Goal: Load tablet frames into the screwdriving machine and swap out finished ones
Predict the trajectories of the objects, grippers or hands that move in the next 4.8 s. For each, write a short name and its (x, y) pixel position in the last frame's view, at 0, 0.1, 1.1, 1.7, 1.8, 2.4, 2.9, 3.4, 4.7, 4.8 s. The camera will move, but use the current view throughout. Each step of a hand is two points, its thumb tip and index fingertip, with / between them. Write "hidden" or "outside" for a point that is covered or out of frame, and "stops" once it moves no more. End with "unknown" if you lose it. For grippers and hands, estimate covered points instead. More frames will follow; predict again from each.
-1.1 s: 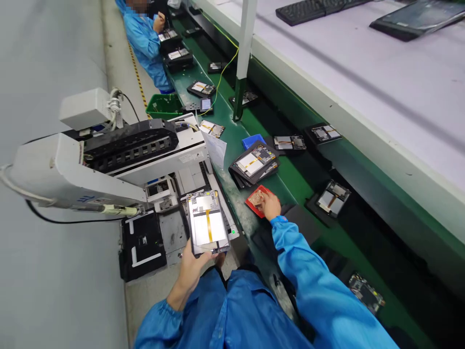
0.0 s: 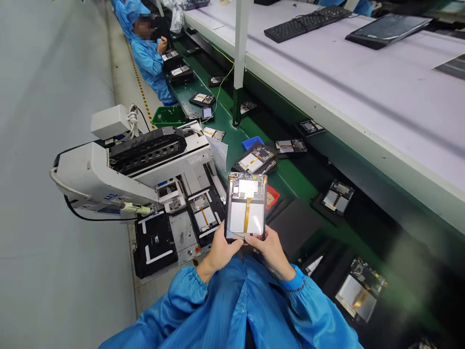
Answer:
open tablet frame with orange ribbon: (246, 206) (240, 206) (207, 214) (184, 210) (180, 209) (169, 213) (152, 238) (164, 257) (197, 210) (200, 209)
open tablet frame with orange ribbon: (203, 212) (203, 212) (203, 212) (203, 212) (203, 212) (203, 212) (203, 212) (202, 207) (242, 199) (254, 203)
left hand: (244, 240)/(238, 223) (240, 239)/(235, 221) (212, 246)/(206, 229) (177, 220)/(178, 213) (174, 219)/(175, 212) (164, 223)/(165, 218) (148, 247)/(151, 242) (158, 266)/(160, 264) (193, 216)/(193, 216) (197, 215)/(196, 214)
right hand: (245, 235)/(250, 232) (245, 233)/(247, 233) (219, 241)/(221, 233) (202, 236)/(206, 227) (201, 231)/(206, 221) (183, 234)/(189, 225) (202, 219)/(205, 212) (192, 215)/(195, 211) (247, 194)/(251, 191) (259, 198)/(264, 194)

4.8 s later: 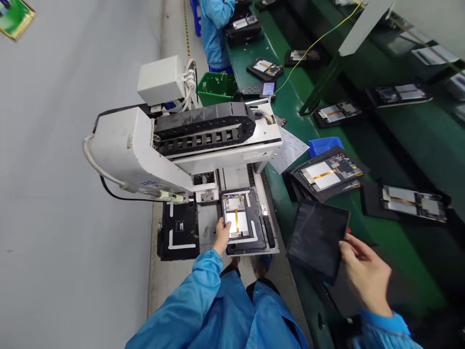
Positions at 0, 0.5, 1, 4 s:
open tablet frame with orange ribbon: (318, 238) (331, 253) (292, 261) hidden
left hand: (230, 221)/(229, 218) (230, 225)/(220, 215) (249, 246)/(246, 241) unknown
right hand: (340, 243)/(344, 236) (353, 259)/(357, 251) (306, 264)/(305, 254) unknown

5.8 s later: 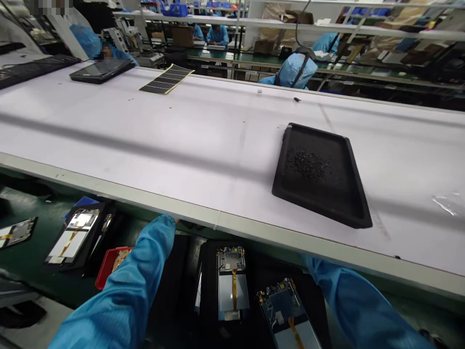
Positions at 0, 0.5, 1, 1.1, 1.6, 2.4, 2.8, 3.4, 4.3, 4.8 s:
open tablet frame with orange ribbon: hidden (179, 233) (90, 284) (75, 295) outside outside outside outside outside outside

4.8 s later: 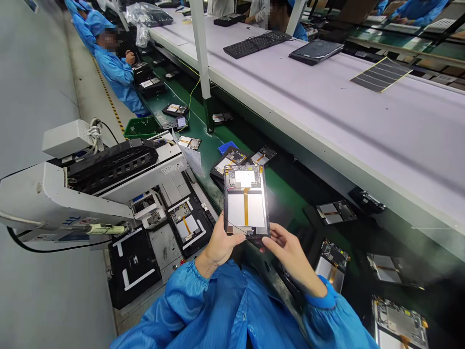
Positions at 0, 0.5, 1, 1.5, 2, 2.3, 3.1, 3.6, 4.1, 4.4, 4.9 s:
open tablet frame with orange ribbon: (246, 201) (245, 199) (238, 197) (239, 198) (232, 194) (232, 192) (212, 192) (207, 198) (213, 202) (206, 208) (187, 211)
left hand: (249, 238)/(238, 209) (248, 238)/(235, 208) (243, 235)/(231, 209) (241, 238)/(234, 213) (237, 231)/(226, 206) (236, 227)/(225, 203) (220, 216)/(208, 203) (215, 221)/(204, 208) (218, 232)/(207, 213) (213, 238)/(203, 218) (188, 236)/(187, 219)
right hand: (264, 236)/(262, 227) (253, 237)/(251, 235) (249, 246)/(249, 250) (249, 234)/(252, 239) (242, 235)/(242, 239) (240, 231)/(239, 235) (243, 201)/(243, 203) (243, 195)/(242, 196) (219, 229)/(220, 220) (213, 232)/(219, 230) (198, 236)/(205, 231)

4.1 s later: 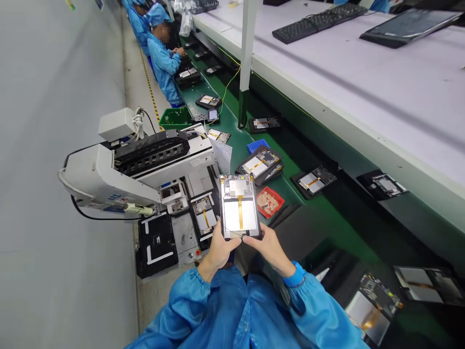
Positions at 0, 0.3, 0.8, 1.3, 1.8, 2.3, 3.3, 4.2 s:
open tablet frame with orange ribbon: (205, 215) (205, 215) (205, 215) (205, 215) (205, 215) (205, 210) (250, 207) (240, 243)
open tablet frame with orange ribbon: (240, 206) (232, 211) (213, 210) (206, 213) (183, 246) (165, 256) (201, 212) (198, 212)
left hand: (242, 239)/(232, 216) (236, 245)/(227, 220) (211, 237)/(210, 218) (208, 244)/(204, 222) (175, 254)/(180, 253) (160, 267)/(164, 266) (199, 220)/(194, 217) (211, 239)/(214, 236)
right hand: (243, 236)/(245, 225) (237, 238)/(242, 235) (221, 239)/(227, 234) (217, 239)/(220, 233) (195, 249)/(202, 253) (192, 214)/(195, 210) (251, 199)/(253, 194) (242, 229)/(243, 224)

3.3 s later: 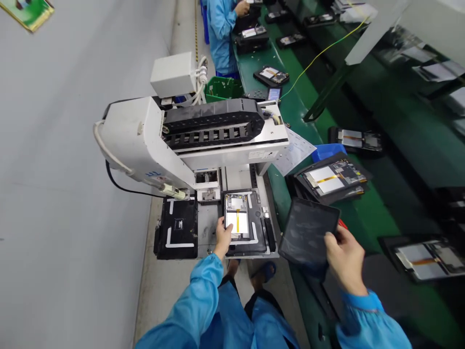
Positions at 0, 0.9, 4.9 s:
open tablet frame with orange ribbon: (309, 236) (285, 279) hidden
left hand: (232, 224)/(226, 218) (255, 265)/(255, 259) unknown
right hand: (327, 234)/(327, 225) (305, 273)/(302, 262) unknown

